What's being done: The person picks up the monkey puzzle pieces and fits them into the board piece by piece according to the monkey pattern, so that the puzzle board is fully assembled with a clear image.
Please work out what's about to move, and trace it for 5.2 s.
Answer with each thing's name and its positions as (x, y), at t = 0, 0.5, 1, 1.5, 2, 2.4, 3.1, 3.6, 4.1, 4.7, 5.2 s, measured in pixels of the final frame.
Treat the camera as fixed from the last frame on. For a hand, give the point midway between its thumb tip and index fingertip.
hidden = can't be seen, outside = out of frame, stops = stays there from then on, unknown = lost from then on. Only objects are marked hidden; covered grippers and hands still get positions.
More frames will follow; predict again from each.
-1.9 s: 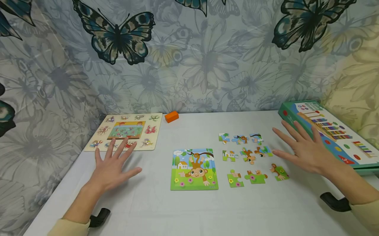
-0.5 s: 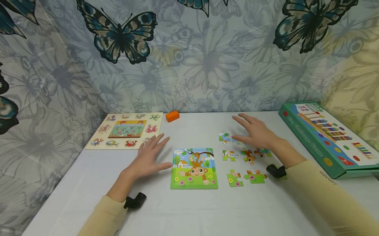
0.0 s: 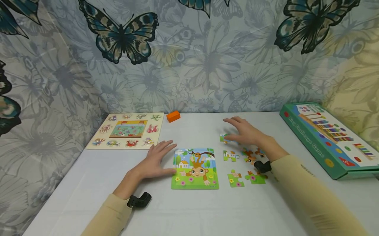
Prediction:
sky and leaves corner puzzle piece: (224, 138) (224, 138) (225, 136) (225, 136) (221, 138) (210, 143) (183, 156) stops
right hand: (230, 129) (227, 135) (229, 137) (231, 134) (227, 133) (216, 140) (190, 151) (189, 157) (188, 158) (187, 158) (192, 152)

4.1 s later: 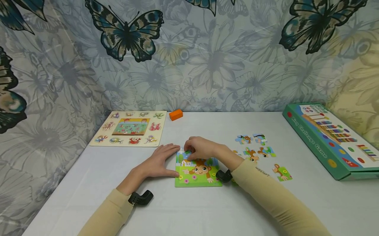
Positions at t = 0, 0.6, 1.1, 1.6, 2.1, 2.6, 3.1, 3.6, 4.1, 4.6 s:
branch and monkey tail puzzle piece: (244, 140) (244, 140) (244, 140) (244, 140) (244, 140) (242, 139) (243, 139) (243, 139) (242, 139) (228, 143)
right hand: (191, 156) (190, 157) (195, 150) (215, 139) (237, 132) (248, 136) (250, 140) (251, 138) (252, 134) (237, 138)

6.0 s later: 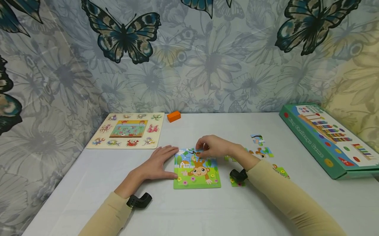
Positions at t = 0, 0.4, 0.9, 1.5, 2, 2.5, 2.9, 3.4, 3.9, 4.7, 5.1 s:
right hand: (203, 154) (203, 158) (202, 157) (201, 157) (202, 153) (218, 141) (239, 133) (256, 134) (262, 138) (265, 136) (261, 134)

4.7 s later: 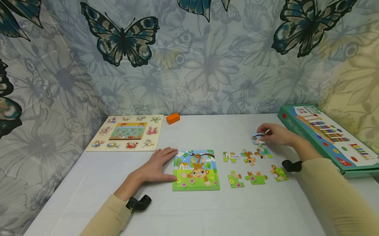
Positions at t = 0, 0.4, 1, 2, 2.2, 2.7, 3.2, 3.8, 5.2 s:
branch tip corner puzzle piece: (259, 139) (253, 140) (228, 147) (206, 156) stops
right hand: (264, 137) (260, 134) (235, 142) (212, 151) (212, 152) (211, 158) (212, 159) (212, 159) (235, 155)

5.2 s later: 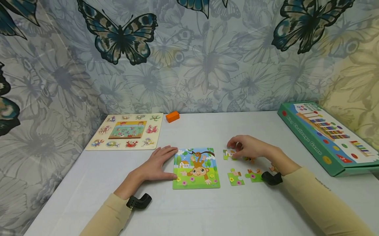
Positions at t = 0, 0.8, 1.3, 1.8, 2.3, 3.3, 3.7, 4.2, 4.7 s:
little house puzzle piece: (230, 155) (229, 154) (228, 154) (207, 157) (190, 163) (183, 166) stops
right hand: (235, 153) (233, 155) (231, 151) (211, 152) (194, 159) (187, 169) (187, 169) (193, 163) (214, 149)

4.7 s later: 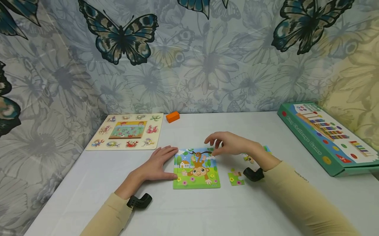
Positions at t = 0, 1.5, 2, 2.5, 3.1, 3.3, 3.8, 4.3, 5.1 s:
monkey face center puzzle piece: (249, 158) (249, 154) (251, 155) (245, 156) (212, 159) (204, 162) (197, 165) stops
right hand: (214, 149) (251, 155) (254, 151) (248, 148) (217, 150) (208, 154) (200, 158) (199, 166) (202, 162)

